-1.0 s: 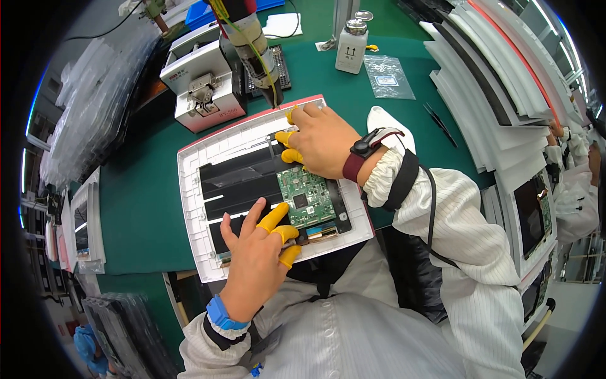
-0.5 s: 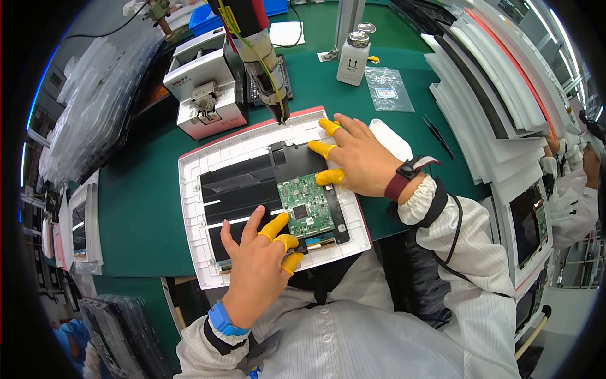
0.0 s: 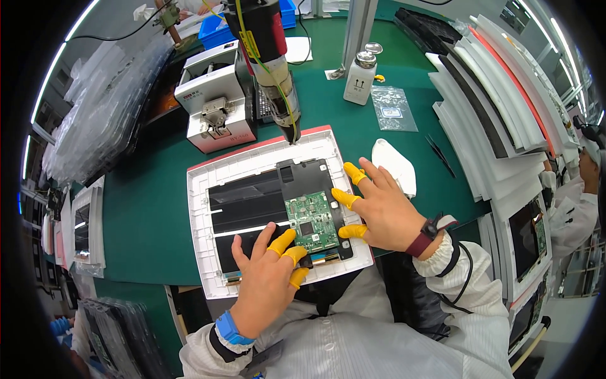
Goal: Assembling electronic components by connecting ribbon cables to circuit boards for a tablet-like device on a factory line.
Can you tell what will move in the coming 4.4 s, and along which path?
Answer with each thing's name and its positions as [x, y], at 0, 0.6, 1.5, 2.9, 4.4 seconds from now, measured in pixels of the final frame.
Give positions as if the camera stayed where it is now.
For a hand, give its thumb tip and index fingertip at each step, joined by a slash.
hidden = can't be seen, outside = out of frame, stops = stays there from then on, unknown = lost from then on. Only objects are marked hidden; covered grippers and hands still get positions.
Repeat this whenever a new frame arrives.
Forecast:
clear plastic tray of circuit boards: [93, 108] [93, 108] [93, 108] [104, 91] [109, 120]
left hand: [300, 273]/[299, 258] [229, 261]/[216, 239] [110, 118]/[103, 122] [76, 139]/[83, 154] [62, 206]/[70, 196]
right hand: [349, 229]/[341, 193] [404, 203]/[399, 198] [393, 212]/[393, 206] stops

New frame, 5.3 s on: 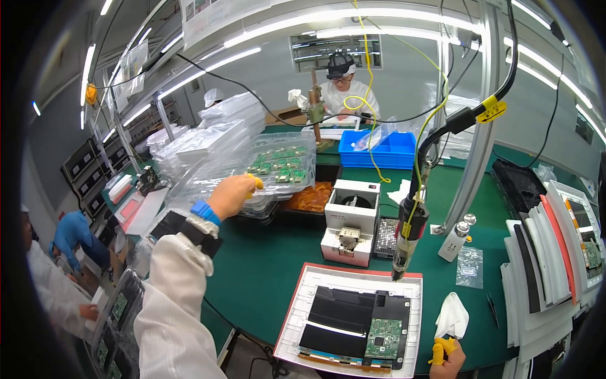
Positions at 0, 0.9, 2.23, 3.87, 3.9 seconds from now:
small green circuit board: hidden hidden [233, 182] [386, 320] [387, 318]
left hand: [247, 193]/[257, 187] [206, 201]/[212, 190] [229, 181]/[226, 177] [369, 333]/[377, 318] [371, 330]/[378, 315]
right hand: [440, 345]/[440, 340] [438, 344]/[440, 340] [439, 345]/[440, 340] [401, 321]/[398, 321] [402, 319]/[400, 318]

